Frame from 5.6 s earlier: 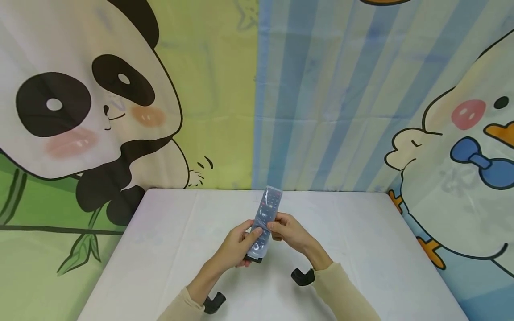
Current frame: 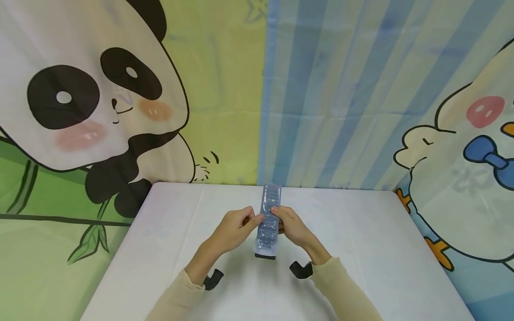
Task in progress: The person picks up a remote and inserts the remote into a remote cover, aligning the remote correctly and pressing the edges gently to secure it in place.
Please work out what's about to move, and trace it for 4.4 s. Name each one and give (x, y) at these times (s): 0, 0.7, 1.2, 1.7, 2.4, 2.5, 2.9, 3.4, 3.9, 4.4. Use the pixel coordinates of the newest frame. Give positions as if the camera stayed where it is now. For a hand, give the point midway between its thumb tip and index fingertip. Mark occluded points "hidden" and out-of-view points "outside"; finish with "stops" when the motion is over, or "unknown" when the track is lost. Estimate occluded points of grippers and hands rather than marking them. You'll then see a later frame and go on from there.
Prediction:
black remote control: (269, 224) (267, 223) (265, 216) (266, 215) (272, 223) (272, 225) (269, 223) (259, 227) (260, 235) (263, 240)
translucent remote cover: (269, 221) (267, 221) (265, 215) (267, 214) (272, 220) (272, 222) (268, 220) (258, 229) (258, 238) (262, 243)
left hand: (257, 226) (256, 237) (264, 239) (265, 241) (267, 229) (267, 231) (262, 228) (259, 226) (262, 231) (266, 230)
right hand: (265, 212) (264, 214) (271, 211) (270, 210) (268, 211) (267, 212) (266, 231) (273, 236) (280, 220) (278, 224)

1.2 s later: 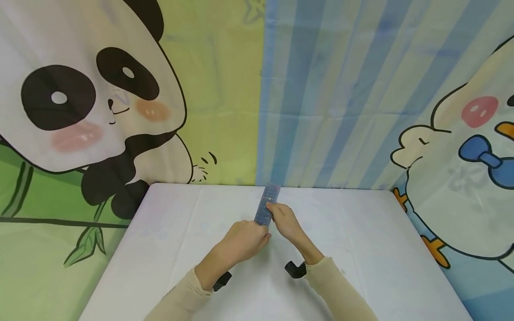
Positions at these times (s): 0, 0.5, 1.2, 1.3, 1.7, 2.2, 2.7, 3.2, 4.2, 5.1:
black remote control: (264, 217) (265, 216) (270, 223) (271, 225) (268, 223) (258, 227) (259, 235) (262, 241) (261, 238) (257, 242)
translucent remote cover: (264, 215) (265, 214) (270, 221) (271, 222) (267, 220) (257, 230) (257, 238) (261, 244) (260, 241) (256, 245)
left hand: (263, 239) (264, 241) (266, 230) (266, 231) (261, 229) (258, 227) (261, 231) (265, 230) (264, 234) (262, 241)
right hand: (269, 211) (269, 210) (266, 211) (265, 212) (265, 231) (272, 236) (278, 220) (277, 225) (276, 230) (271, 239)

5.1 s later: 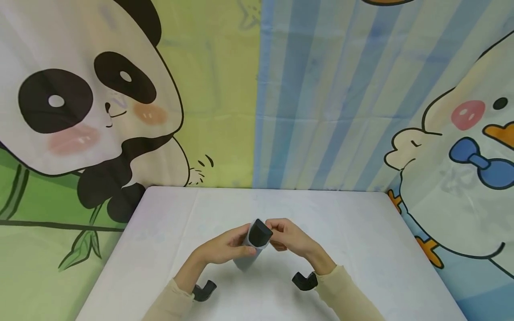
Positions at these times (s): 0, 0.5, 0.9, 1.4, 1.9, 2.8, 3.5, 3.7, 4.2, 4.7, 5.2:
black remote control: (254, 243) (253, 247) (251, 243) (250, 238) (251, 229) (263, 244) (267, 259) (263, 260) (258, 256) (255, 252) (256, 247)
translucent remote cover: (252, 246) (251, 249) (249, 245) (248, 239) (250, 230) (263, 245) (267, 261) (263, 262) (258, 256) (255, 253) (256, 248)
left hand: (258, 243) (257, 246) (255, 243) (254, 237) (257, 229) (256, 232) (252, 245) (248, 244) (244, 235) (241, 222) (246, 224)
right hand: (268, 241) (263, 245) (268, 240) (277, 230) (274, 219) (265, 223) (265, 232) (265, 233) (263, 231) (260, 231) (258, 225)

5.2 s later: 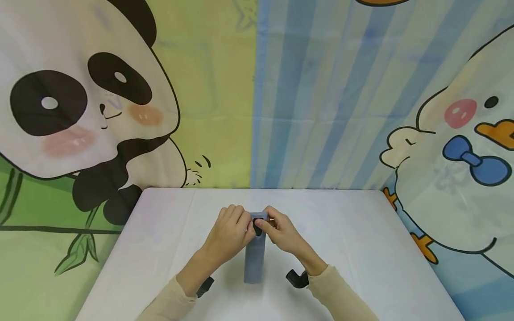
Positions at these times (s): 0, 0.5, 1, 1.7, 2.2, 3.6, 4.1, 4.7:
black remote control: (255, 247) (252, 238) (255, 236) (259, 237) (260, 228) (261, 230) (261, 222) (262, 226)
translucent remote cover: (255, 248) (252, 238) (255, 236) (259, 237) (260, 228) (261, 230) (261, 222) (262, 226)
left hand: (245, 225) (253, 239) (258, 234) (257, 236) (250, 239) (257, 233) (254, 220) (256, 223)
right hand: (257, 225) (256, 216) (260, 215) (260, 220) (261, 224) (266, 228) (265, 220) (263, 224)

